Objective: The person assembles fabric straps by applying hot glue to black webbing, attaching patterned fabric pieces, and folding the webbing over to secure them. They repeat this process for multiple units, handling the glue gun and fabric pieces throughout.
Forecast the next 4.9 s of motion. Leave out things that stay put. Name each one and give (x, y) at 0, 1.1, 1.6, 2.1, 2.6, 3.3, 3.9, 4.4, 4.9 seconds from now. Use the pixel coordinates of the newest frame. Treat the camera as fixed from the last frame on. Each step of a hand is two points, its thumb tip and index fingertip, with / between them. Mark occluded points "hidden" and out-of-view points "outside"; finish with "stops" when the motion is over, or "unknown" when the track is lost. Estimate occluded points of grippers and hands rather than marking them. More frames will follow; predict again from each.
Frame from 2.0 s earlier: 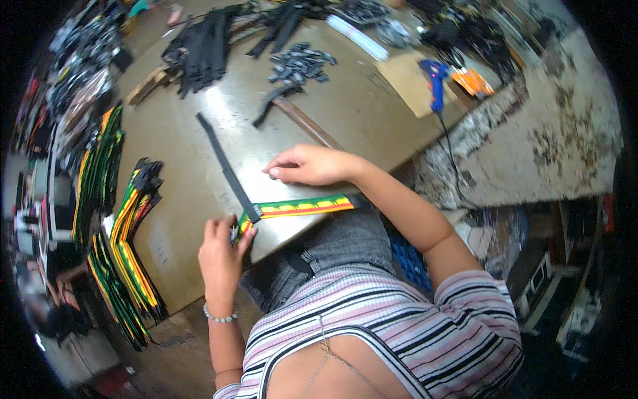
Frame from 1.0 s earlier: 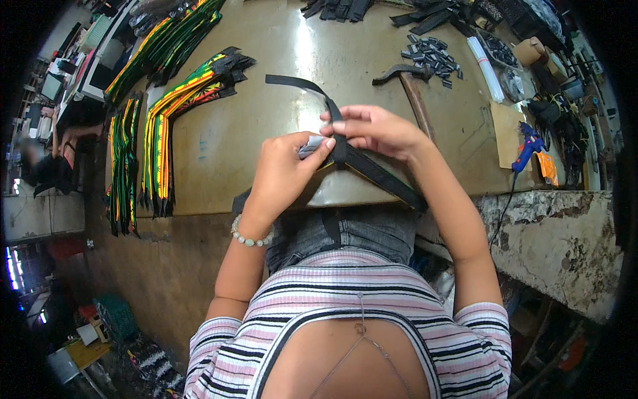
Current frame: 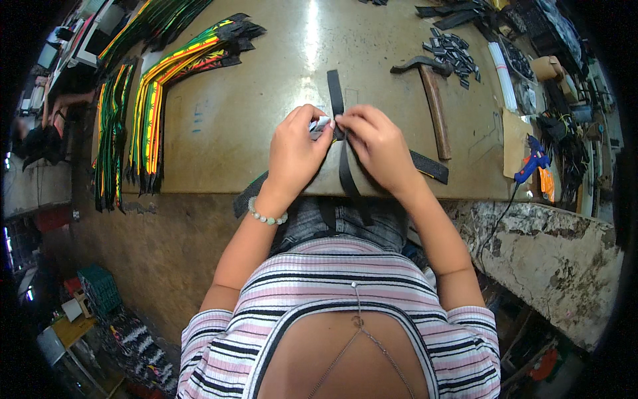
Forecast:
patterned V-strap with black webbing stem: (338, 128) (341, 128) (349, 121) stops
blue hot glue gun: (534, 158) (538, 157) (410, 110) (398, 126) (531, 130) (530, 154) stops
stack of white printed labels: (319, 125) (305, 159) (324, 153) (326, 153) (282, 143) (306, 142) (316, 149) (301, 154) (305, 150)
single white printed label: hidden hidden hidden hidden hidden hidden (348, 137) (388, 118) (353, 143)
left hand: (328, 124)/(321, 118) (319, 150)/(324, 132) (326, 151)/(335, 134) (327, 150)/(335, 134) (307, 126)/(305, 108) (314, 117)/(286, 83) (337, 149)/(331, 111) (328, 153)/(334, 121) (344, 153)/(337, 147)
right hand: (348, 132)/(340, 118) (527, 150)/(540, 161) (404, 124)/(420, 100) (395, 138)/(412, 111) (519, 127)/(522, 132) (331, 146)/(326, 136) (369, 128)/(365, 126) (402, 128)/(402, 121) (368, 146)/(363, 129)

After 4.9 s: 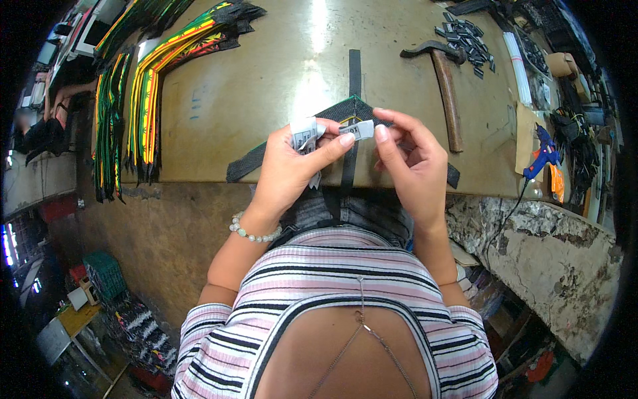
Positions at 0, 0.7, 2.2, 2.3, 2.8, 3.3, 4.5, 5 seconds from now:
patterned V-strap with black webbing stem: (355, 106) (355, 106) (358, 116) (359, 116) (359, 113) (360, 116) (364, 116) outside
wooden-handled hammer: (447, 93) (447, 93) (447, 93) (447, 93) (447, 93) (440, 70) (457, 93) (457, 93)
stack of white printed labels: (306, 138) (312, 139) (330, 121) (330, 124) (335, 124) (351, 124) (343, 127) (268, 134)
single white printed label: (359, 131) (360, 144) (351, 116) (353, 117) (351, 113) hidden hidden hidden
left hand: (348, 142)/(341, 135) (352, 146)/(351, 141) (344, 119)/(336, 109) (344, 120)/(339, 110) (349, 122)/(344, 113) (355, 124)/(357, 104) (354, 136)/(344, 111) (280, 107)/(301, 110)
right hand: (375, 135)/(370, 116) (368, 145)/(363, 136) (366, 170)/(361, 147) (377, 135)/(367, 126) (366, 99)/(360, 93) (436, 62)/(453, 52) (414, 118)/(422, 102) unknown

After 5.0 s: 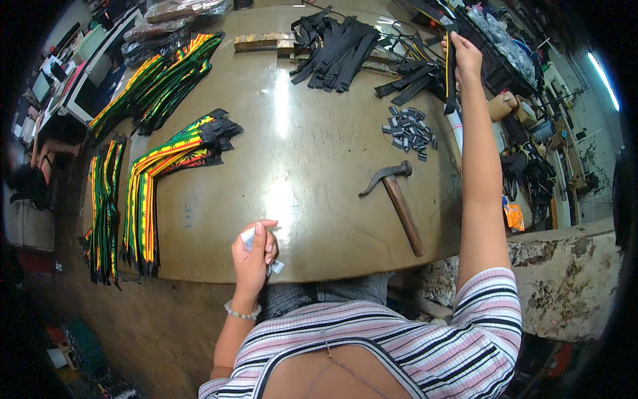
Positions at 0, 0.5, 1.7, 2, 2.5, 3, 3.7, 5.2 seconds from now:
patterned V-strap with black webbing stem: (451, 65) (420, 68) (420, 68) (420, 68) hidden hidden hidden hidden
blue hot glue gun: (492, 201) (492, 201) (492, 201) (492, 201) (492, 201) (492, 201) (492, 201) (348, 192)
stack of white printed labels: (254, 244) (267, 244) (270, 236) (268, 235) (290, 216) (292, 240) (298, 264) (299, 283)
black webbing strip: hidden hidden hidden hidden (329, 158) (335, 152) (311, 186) (308, 199)
black webbing strip: hidden hidden hidden hidden (286, 165) (297, 145) (277, 143) (277, 143)
left hand: (262, 222)/(278, 223) (277, 228)/(290, 228) (281, 225)/(293, 224) (278, 225)/(290, 218) (307, 212)/(310, 216) (310, 239)/(306, 243) (305, 261)/(301, 254) (308, 283)/(307, 271)
right hand: (449, 34)/(446, 39) (341, 72)/(350, 84) (341, 72)/(347, 78) (348, 69)/(352, 71) (327, 216)/(321, 218) (346, 76)/(341, 79) (313, 185)/(314, 161) (347, 203)/(360, 180)

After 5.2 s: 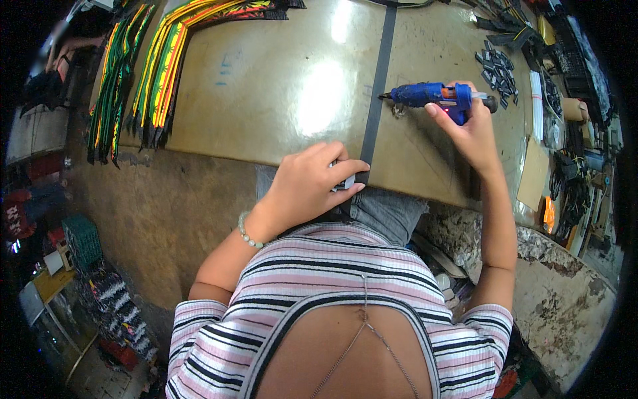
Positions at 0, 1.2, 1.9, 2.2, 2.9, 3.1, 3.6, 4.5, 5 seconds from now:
blue hot glue gun: (434, 97) (549, 183) (549, 183) (549, 183) (549, 183) (549, 183) (549, 183) (556, 176) (444, 75)
stack of white printed labels: (345, 183) (150, 36) (350, 54) (344, 79) (350, 87) (361, 98) (365, 98) (355, 87) (357, 87)
black webbing strip: (379, 90) (383, 71) stops
green, yellow and red V-shaped fabric piece: hidden (167, 26) (437, 58) (378, 85) stops
left hand: (355, 186)/(360, 170) (164, 28)/(155, 37) (395, 66)/(383, 45) (367, 84)/(353, 77) (361, 91)/(364, 76) (358, 100)/(375, 87) (356, 101)/(373, 87) (361, 89)/(363, 78) (363, 88)/(363, 80)
right hand: (429, 109)/(447, 91) (540, 183)/(537, 186) (451, 87)/(453, 59) (395, 97)/(397, 83) (389, 102)/(389, 85) (387, 104)/(384, 86) (428, 145)/(428, 139) (547, 168)/(554, 179) (437, 88)/(451, 65)

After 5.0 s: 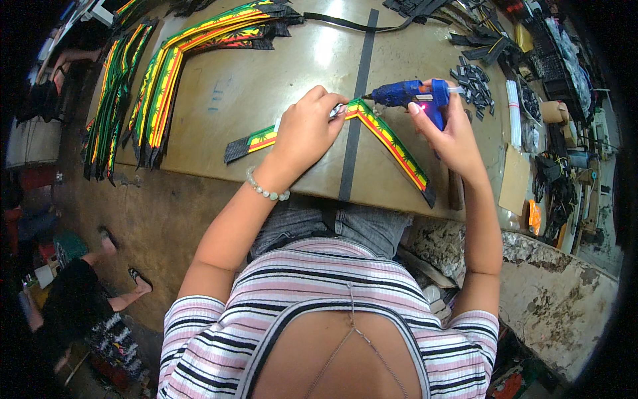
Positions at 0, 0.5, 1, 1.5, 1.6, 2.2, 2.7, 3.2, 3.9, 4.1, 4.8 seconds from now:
blue hot glue gun: (414, 95) (408, 102) (405, 131) (530, 193) (529, 197) stops
stack of white printed labels: (337, 111) (338, 109) (336, 109) (330, 119) (332, 122) (327, 139) (325, 150) (320, 130) (329, 132) stops
black webbing strip: (360, 92) (360, 92) (360, 92) (360, 92) (360, 92) (360, 92) (360, 92) (360, 92) (359, 122) (359, 118) (360, 117)
green, yellow and red V-shaped fabric piece: (356, 108) (356, 108) (356, 108) (355, 115) (355, 119) (357, 134) (359, 134) (355, 135) (358, 134) stops
small black folded tag: hidden hidden hidden hidden hidden (487, 117) (366, 155) (351, 137) (353, 137) (349, 137) hidden
left hand: (342, 112)/(343, 103) (343, 111)/(342, 102) (343, 110)/(342, 101) (341, 118)/(340, 108) (341, 120)/(341, 111) (347, 137)/(345, 126) (356, 158)/(345, 156) (343, 135)/(326, 136) (344, 138)/(342, 129) (345, 139)/(343, 128) (351, 141)/(345, 126)
right hand: (410, 107)/(424, 84) (405, 115)/(419, 95) (401, 145)/(415, 117) (527, 183)/(526, 196) (523, 192)/(521, 209) (482, 116)/(482, 113) (371, 156)/(365, 148) (374, 150)/(374, 145) (367, 173)/(360, 157) (366, 126)/(365, 120) (359, 121)/(367, 119)

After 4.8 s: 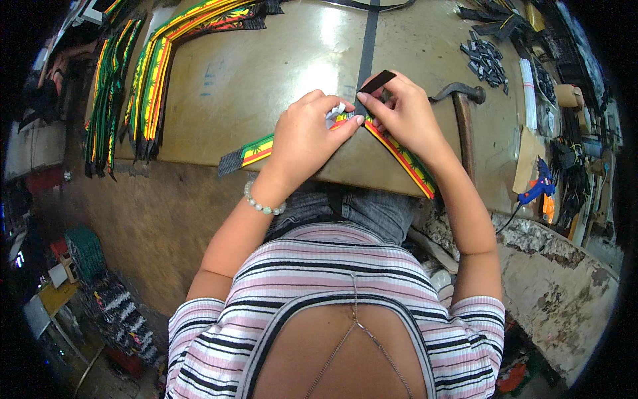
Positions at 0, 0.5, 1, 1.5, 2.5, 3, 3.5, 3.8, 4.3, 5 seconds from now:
wooden-handled hammer: (465, 132) (465, 132) (465, 132) (470, 117) (479, 126) (485, 137) stops
stack of white printed labels: (335, 113) (341, 120) (334, 118) (315, 123) (339, 130) (351, 125) (347, 113) (342, 111) (352, 116) (351, 99)
black webbing strip: (363, 94) (364, 91) (362, 97) (362, 93) (371, 86) (417, 83) (399, 73) (362, 125) (367, 139) (365, 139)
green, yellow and red V-shaped fabric piece: (364, 117) (361, 118) (360, 116) (359, 116) (372, 112) (396, 110) (377, 121) (367, 112) stops
left hand: (354, 120)/(347, 105) (354, 118)/(358, 100) (345, 118)/(350, 103) (329, 120)/(331, 109) (352, 130)/(346, 117) (370, 121)/(370, 104) (360, 116)/(348, 108) (351, 112)/(349, 101) (354, 114)/(365, 102) (356, 107)/(358, 98)
right hand: (363, 99)/(371, 96) (377, 121)/(376, 110) (369, 149)/(356, 118) (464, 127)/(469, 128) (469, 131)/(476, 116) (388, 120)/(384, 120) (388, 117)/(374, 87) (375, 130)/(364, 95) (379, 144)/(365, 125) (522, 186)/(527, 194)

